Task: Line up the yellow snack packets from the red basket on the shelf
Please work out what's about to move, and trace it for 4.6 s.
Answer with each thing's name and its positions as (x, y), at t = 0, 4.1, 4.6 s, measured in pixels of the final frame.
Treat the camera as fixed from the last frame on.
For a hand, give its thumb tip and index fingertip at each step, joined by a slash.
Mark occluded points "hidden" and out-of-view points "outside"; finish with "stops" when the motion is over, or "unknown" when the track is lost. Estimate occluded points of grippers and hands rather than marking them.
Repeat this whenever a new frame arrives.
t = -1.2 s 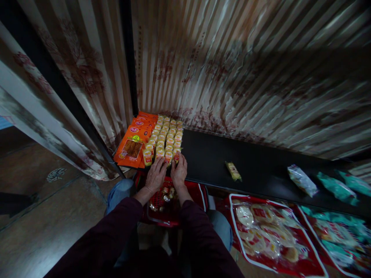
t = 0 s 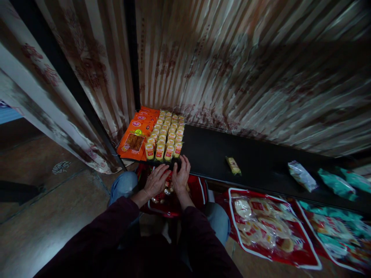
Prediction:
left hand: (163, 177)/(170, 171) (169, 191)/(168, 189) (171, 190)/(172, 187)
right hand: (178, 164)/(180, 156) (174, 192)/(174, 189) (176, 189)/(176, 186)

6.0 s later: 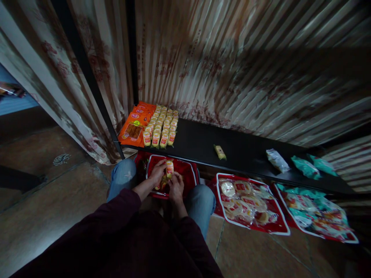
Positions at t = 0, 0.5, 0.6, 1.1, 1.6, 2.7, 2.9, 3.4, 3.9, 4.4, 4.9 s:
yellow snack packet with red label: (169, 168) (170, 165) (171, 164) (170, 162) (168, 164) (170, 161) (172, 158) (176, 152) (176, 145) (175, 142) (173, 142)
left hand: (168, 165)/(168, 160) (169, 168)/(168, 164) (170, 167)/(169, 164) (174, 166)/(172, 164) (169, 167)/(169, 165) (170, 165)/(168, 162) (170, 165)/(171, 160) (171, 164)/(174, 154) (172, 161)/(176, 151) stops
right hand: (172, 174)/(174, 174) (174, 172)/(175, 171) (175, 171)/(176, 170) (171, 172)/(173, 167) (172, 171)/(173, 166) (173, 168)/(173, 164) (173, 164)/(173, 160) (176, 156)/(176, 153) (177, 148)/(178, 144) (176, 145)/(177, 142) (176, 144)/(176, 142)

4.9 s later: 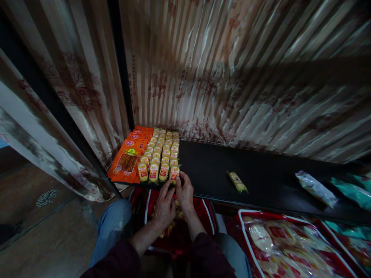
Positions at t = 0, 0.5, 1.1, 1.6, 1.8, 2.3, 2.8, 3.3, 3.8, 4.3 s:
yellow snack packet with red label: (174, 174) (175, 174) (173, 174) (173, 175) (173, 174) (174, 174) (173, 169) (171, 167) stops
left hand: (170, 199)/(176, 188) (169, 200)/(177, 187) (168, 202)/(176, 186) (167, 203)/(176, 187) (167, 203)/(175, 188) (161, 196)/(163, 182) (158, 178)/(153, 164) (158, 177)/(159, 164) (159, 176)/(154, 161) (158, 175)/(154, 160)
right hand: (178, 177)/(178, 173) (178, 178)/(178, 174) (176, 179)/(177, 174) (176, 181)/(177, 175) (176, 180)/(177, 175) (174, 177)/(181, 168) (171, 169)/(180, 160) (166, 169)/(175, 158) stops

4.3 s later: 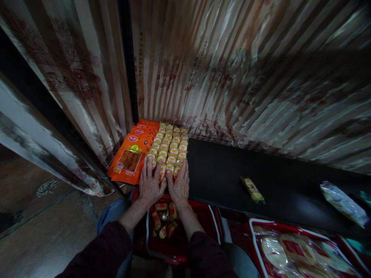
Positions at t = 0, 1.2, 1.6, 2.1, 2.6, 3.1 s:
left hand: (163, 178)/(160, 161) (162, 178)/(160, 163) (161, 183)/(160, 168) (162, 182)/(161, 168) (166, 184)/(163, 168) (164, 186)/(160, 170)
right hand: (170, 171)/(185, 160) (170, 172)/(185, 163) (172, 175)/(187, 165) (174, 176)/(185, 165) (174, 176)/(184, 165) (176, 178)/(188, 167)

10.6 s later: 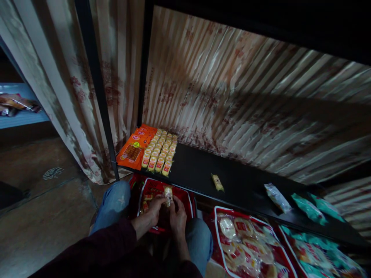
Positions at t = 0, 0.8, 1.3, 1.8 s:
yellow snack packet with red label: (168, 195) (176, 188) (181, 182) (183, 170)
right hand: (173, 201)/(172, 197) (178, 196)/(177, 193) (183, 189)/(183, 185) (184, 175)/(185, 172)

